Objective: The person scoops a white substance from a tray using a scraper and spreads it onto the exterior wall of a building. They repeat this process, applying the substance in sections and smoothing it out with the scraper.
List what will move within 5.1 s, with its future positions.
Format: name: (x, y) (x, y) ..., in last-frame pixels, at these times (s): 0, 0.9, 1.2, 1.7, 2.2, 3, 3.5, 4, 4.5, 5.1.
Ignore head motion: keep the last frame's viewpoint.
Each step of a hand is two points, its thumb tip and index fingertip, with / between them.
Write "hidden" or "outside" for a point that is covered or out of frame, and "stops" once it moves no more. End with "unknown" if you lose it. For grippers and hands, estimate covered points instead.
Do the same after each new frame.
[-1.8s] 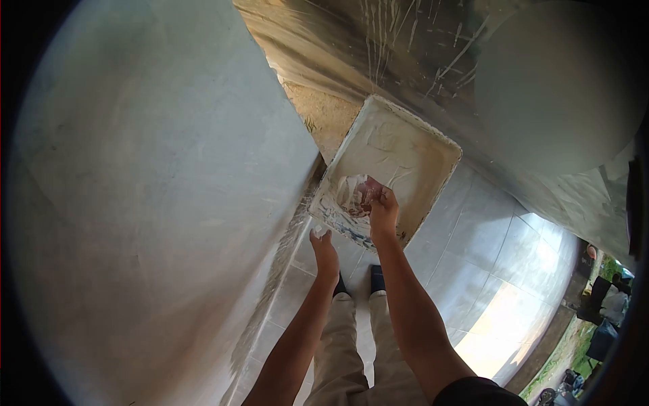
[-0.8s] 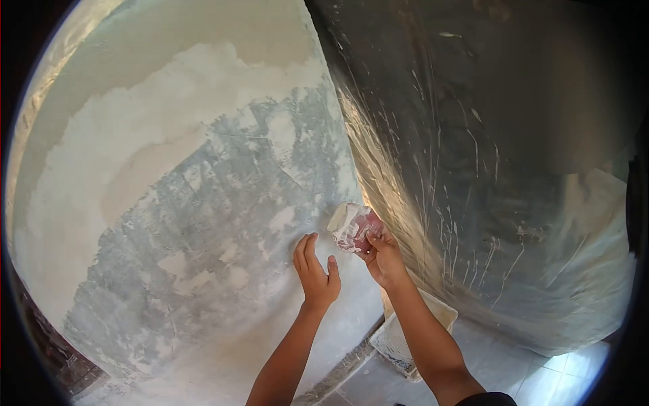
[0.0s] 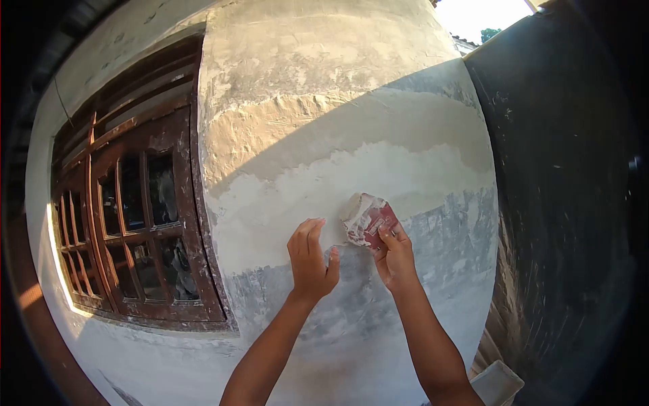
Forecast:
red plaster-covered scraper: (370, 221) (240, 195) (249, 216) (247, 163) (226, 177) (258, 152) (249, 169) (225, 176) (260, 158) (269, 154)
left hand: (333, 249)/(322, 220) (214, 218)/(199, 202) (209, 218)/(198, 200) (218, 220)/(200, 203) stops
right hand: (381, 224)/(377, 211) (237, 219)/(229, 200) (249, 236)/(239, 213) (254, 165)/(252, 142) (235, 172)/(231, 152) (265, 151)/(268, 128) (259, 166)/(259, 145) (231, 175)/(225, 156) (260, 159)/(260, 138) (266, 156)/(272, 134)

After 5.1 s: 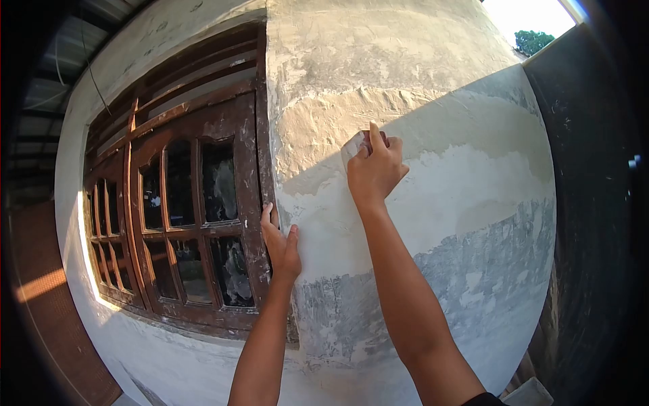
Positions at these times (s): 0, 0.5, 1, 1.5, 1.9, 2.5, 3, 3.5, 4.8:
red plaster-covered scraper: (357, 150) (376, 181) (488, 229) (566, 269) (576, 317) (528, 402) outside (512, 397) (519, 404)
left hand: (294, 225)/(269, 205) (314, 236)/(292, 214) (470, 271)/(467, 251) (554, 292)/(557, 276) (567, 329)/(569, 314) (516, 402)/(521, 392) outside outside outside
right hand: (354, 151)/(360, 128) (387, 175)/(391, 150) (495, 226)/(499, 203) (571, 265)/(575, 247) (581, 315)/(586, 301) (534, 402)/(541, 392) outside (511, 400)/(512, 392) (519, 405)/(521, 399)

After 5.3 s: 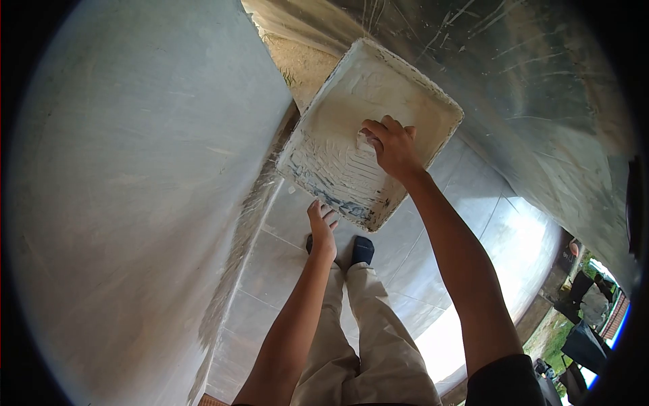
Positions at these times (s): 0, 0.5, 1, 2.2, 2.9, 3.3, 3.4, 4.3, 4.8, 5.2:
red plaster-covered scraper: (368, 141) (386, 154) (379, 163) (404, 133) hidden hidden hidden hidden hidden hidden
left hand: (315, 201)/(316, 199) (318, 203)/(320, 201) (321, 200)/(321, 200) (251, 233)/(221, 174) unknown
right hand: (375, 141)/(364, 129) (393, 152)/(386, 134) (385, 165)/(380, 147) (436, 151)/(425, 91) unknown

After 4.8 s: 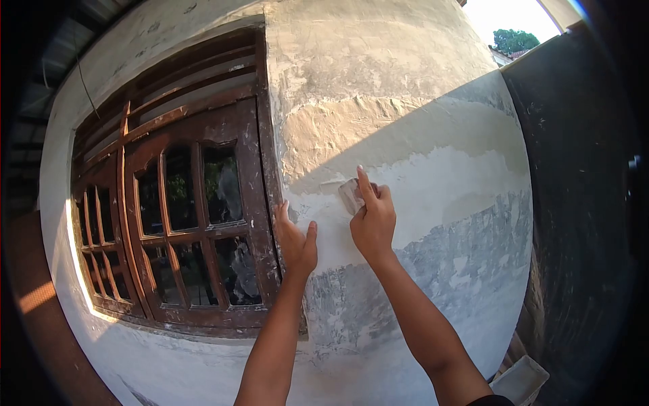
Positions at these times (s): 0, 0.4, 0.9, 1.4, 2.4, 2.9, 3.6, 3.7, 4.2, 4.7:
red plaster-covered scraper: (354, 195) (365, 153) (344, 155) (327, 169) (364, 161) (337, 166) (355, 157) (324, 174) (362, 164) (323, 171)
left hand: (313, 223)/(285, 202) (318, 230)/(288, 207) (320, 231)/(291, 210) (320, 232)/(292, 209) (320, 233)/(291, 211) stops
right hand: (360, 206)/(358, 174) (369, 154)/(370, 128) (348, 157)/(344, 140) (335, 163)/(327, 143) (361, 163)/(365, 138) (342, 162)/(339, 142) (363, 153)/(369, 133) (329, 170)/(329, 149) (372, 161)/(382, 140) (332, 165)/(335, 143)

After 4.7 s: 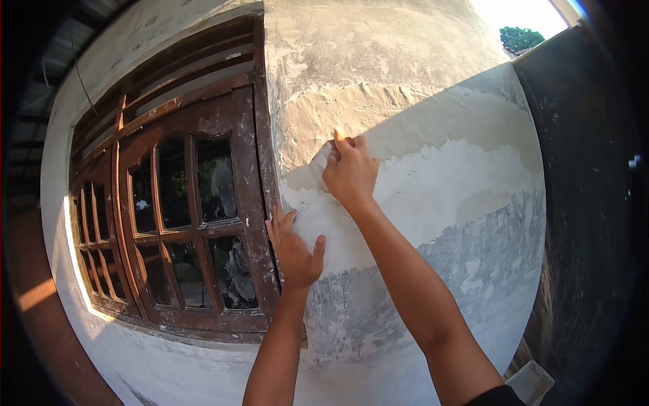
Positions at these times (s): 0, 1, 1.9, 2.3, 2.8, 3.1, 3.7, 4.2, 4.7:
red plaster-covered scraper: (324, 163) (416, 183) (566, 278) (559, 332) (532, 382) (519, 401) (523, 393) (514, 382) (509, 388)
left hand: (323, 236)/(293, 211) (362, 237)/(341, 214) (551, 293)/(547, 280) (548, 334)/(548, 323) (518, 384)/(519, 375) (501, 403)/(497, 392) (490, 405)/outside stops
right hand: (335, 157)/(338, 132) (425, 179)/(431, 150) (572, 278)/(579, 260) (563, 333)/(569, 320) (538, 382)/(542, 374) (524, 400)/(529, 394) (526, 395)/(529, 386) (516, 384)/(515, 376) (512, 389)/(511, 381)

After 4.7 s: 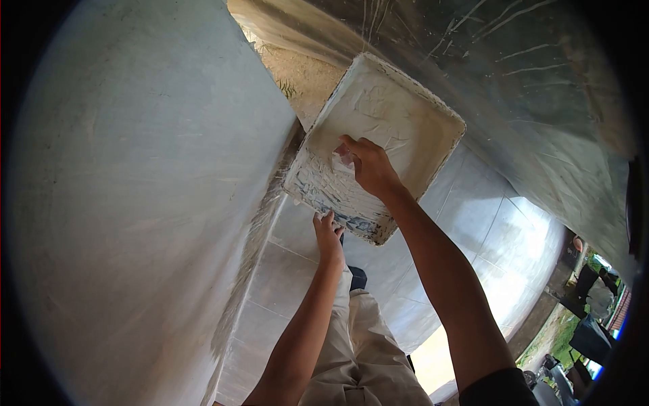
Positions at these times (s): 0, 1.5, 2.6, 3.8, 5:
red plaster-covered scraper: (344, 159) (322, 140) (385, 170) (421, 256) hidden
left hand: (328, 213)/(319, 210) (321, 211)/(316, 206) (327, 213)/(328, 209) (278, 337)/(250, 253) unknown
right hand: (356, 160)/(340, 138) (335, 142)/(316, 124) (397, 171)/(391, 150) (453, 265)/(464, 214) unknown

